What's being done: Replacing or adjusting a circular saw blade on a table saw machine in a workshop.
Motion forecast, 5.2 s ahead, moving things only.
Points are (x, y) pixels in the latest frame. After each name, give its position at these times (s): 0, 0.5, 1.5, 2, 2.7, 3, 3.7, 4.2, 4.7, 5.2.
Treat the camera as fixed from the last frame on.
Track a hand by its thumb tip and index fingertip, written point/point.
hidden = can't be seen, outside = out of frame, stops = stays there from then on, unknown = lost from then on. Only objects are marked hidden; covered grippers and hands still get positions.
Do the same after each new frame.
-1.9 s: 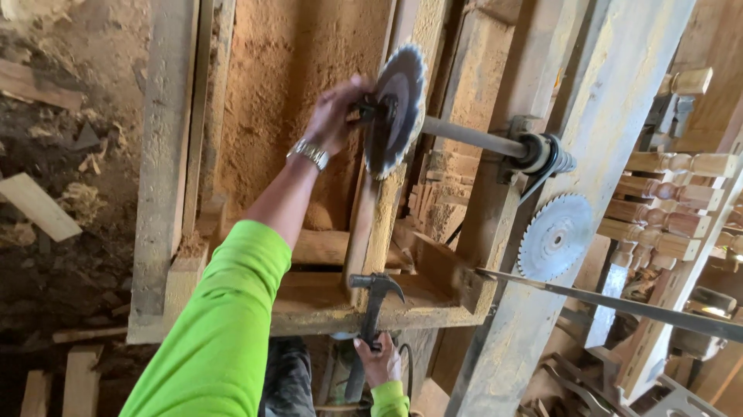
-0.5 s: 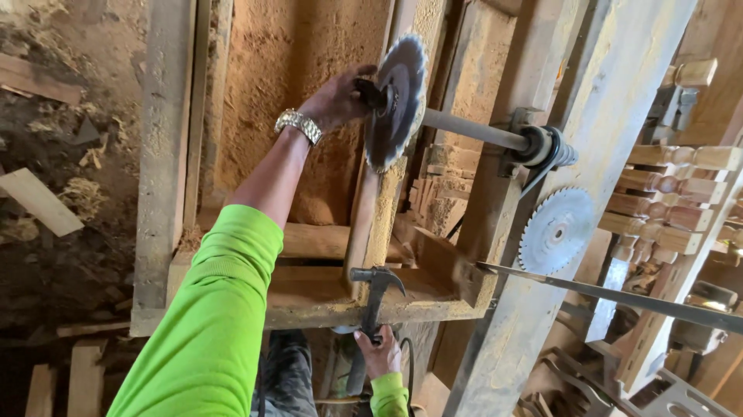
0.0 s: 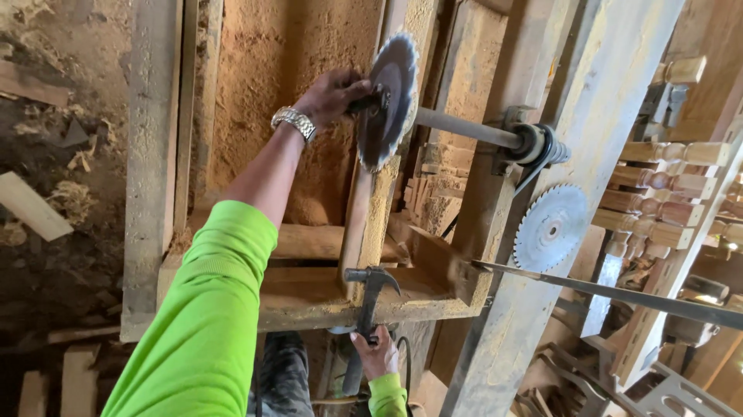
dark saw blade with pale teeth: (388, 101) (388, 101) (388, 101) (388, 101) (388, 101) (388, 106) (325, 161) (447, 396) outside (409, 385)
round metal flange washer: (382, 100) (382, 100) (382, 100) (382, 99) (294, 171) (258, 302) (246, 354) outside outside outside
dark metal arbor nut: (362, 102) (366, 104) (357, 101) (368, 99) (286, 204) hidden hidden hidden outside outside
left hand: (370, 89)/(373, 89) (372, 90)/(373, 92) (374, 108)/(372, 101) (378, 125)/(393, 73) (300, 180)/(303, 156) (243, 309)/(274, 278) (208, 335)/(266, 334) (315, 389)/(348, 377) (347, 416)/outside outside
right hand: (353, 336)/(373, 336) (352, 338)/(372, 337) (351, 347)/(377, 330) (353, 339)/(376, 332) (382, 177)/(402, 181) (388, 134)/(400, 152) (332, 205)/(338, 217) outside outside (394, 395)/(385, 394)

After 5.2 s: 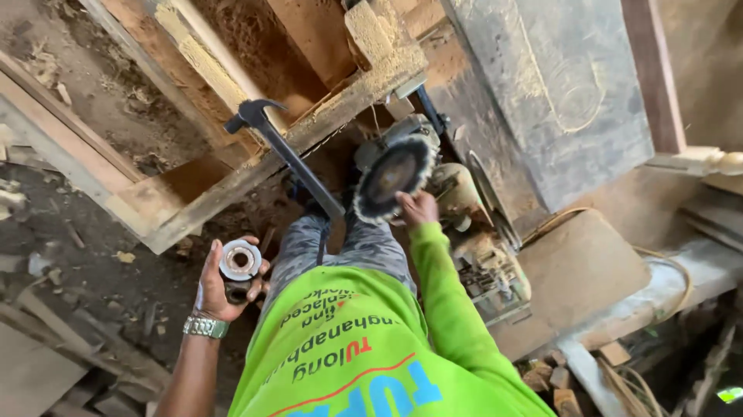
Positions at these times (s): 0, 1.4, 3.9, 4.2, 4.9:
large shiny silver saw blade: hidden hidden outside outside (393, 183)
round metal flange washer: (240, 259) (202, 291) hidden (257, 244) (230, 202)
dark metal arbor nut: (237, 291) (196, 319) hidden hidden hidden
left hand: (210, 243)/(253, 242) (183, 275)/(217, 276) unknown
right hand: (398, 197)/(396, 201) (308, 177)/(322, 160) outside outside (500, 152)/(507, 109)

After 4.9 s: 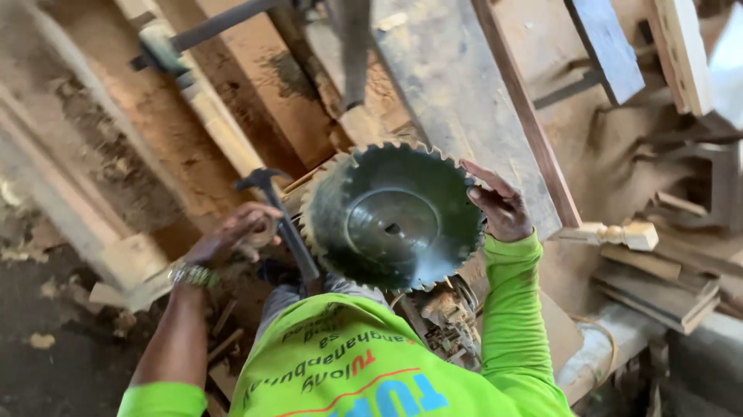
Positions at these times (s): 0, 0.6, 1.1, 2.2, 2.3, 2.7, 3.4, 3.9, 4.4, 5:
large shiny silver saw blade: (392, 219) (298, 253) (259, 255) (166, 217) (153, 215) (140, 96) (143, 55) (156, 47) (140, 53) (155, 47)
round metal flange washer: (260, 229) hidden hidden hidden hidden (126, 358) (158, 355) (157, 350) (140, 305) (119, 155)
dark metal arbor nut: hidden hidden hidden hidden hidden hidden hidden hidden (134, 333) (132, 179)
left hand: (262, 222)/(278, 216) (211, 282)/(219, 289) (176, 306)/(191, 301) (206, 272)/(190, 263) (194, 273)/(176, 265) (113, 343)/(129, 335) (140, 346)/(161, 341) (142, 339)/(160, 337) (119, 313)/(137, 278) (114, 161)/(103, 130)
right hand: (471, 192)/(474, 164) (355, 209)/(347, 178) (304, 188)/(305, 164) (194, 203)/(215, 200) (178, 194)/(204, 187) (154, 89)/(171, 76) (153, 33)/(158, 16) (170, 25)/(191, 27) (162, 37)/(173, 48) (215, 69)/(229, 82)

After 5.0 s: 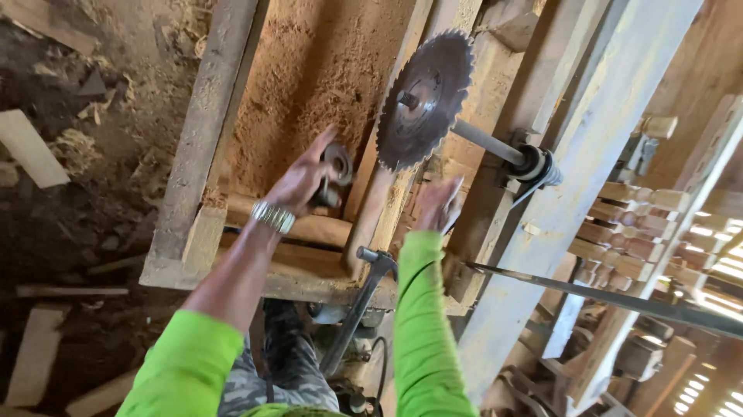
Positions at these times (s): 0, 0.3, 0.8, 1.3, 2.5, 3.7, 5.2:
round metal flange washer: (337, 162) (368, 107) (401, 90) (401, 88) (402, 99) (421, 99) (421, 99)
dark metal arbor nut: (327, 195) (358, 131) (389, 120) hidden hidden (358, 110) (394, 90)
left hand: (343, 177)/(345, 126) (376, 86)/(369, 85) (406, 88)/(413, 81) (401, 97)/(399, 90) (403, 103)/(399, 95) (359, 72)/(367, 87) (402, 87)/(403, 86)
right hand: (458, 175)/(449, 185) (413, 178)/(399, 188) (400, 174)/(405, 192) (393, 176)/(396, 192) stops

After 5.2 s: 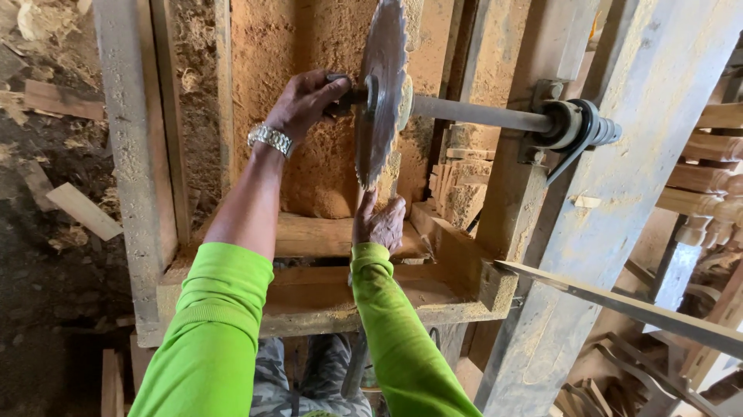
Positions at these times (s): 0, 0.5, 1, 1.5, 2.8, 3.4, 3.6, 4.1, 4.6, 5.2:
dark metal arbor nut: (338, 93) (342, 91) (342, 96) (347, 91) (345, 92) (346, 97) (348, 96) (348, 95) (350, 96) (353, 92)
left hand: (344, 88)/(350, 83) (349, 92)/(353, 74) (347, 82)/(349, 91) (352, 95)/(354, 75) (351, 102)/(354, 75) (347, 70)/(353, 97) (352, 86)/(353, 68) (347, 74)/(343, 70) (333, 77)/(323, 66) (354, 114)/(338, 40)

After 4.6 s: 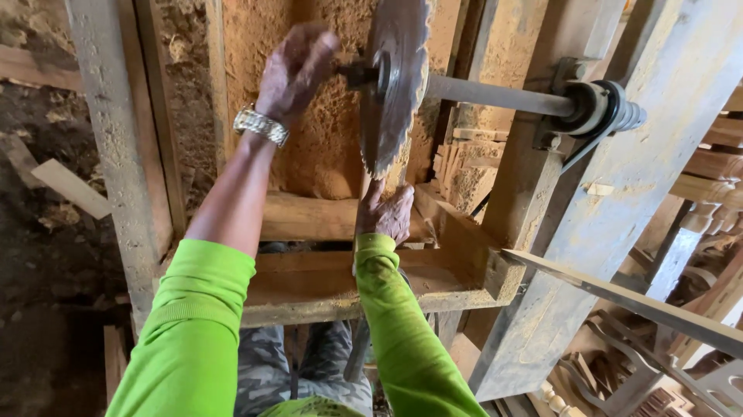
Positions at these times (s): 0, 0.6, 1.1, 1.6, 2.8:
left hand: (338, 52)/(326, 38) (360, 96)/(344, 9) (360, 89)/(345, 22) (368, 98)/(350, 22) (376, 93)/(364, 60)

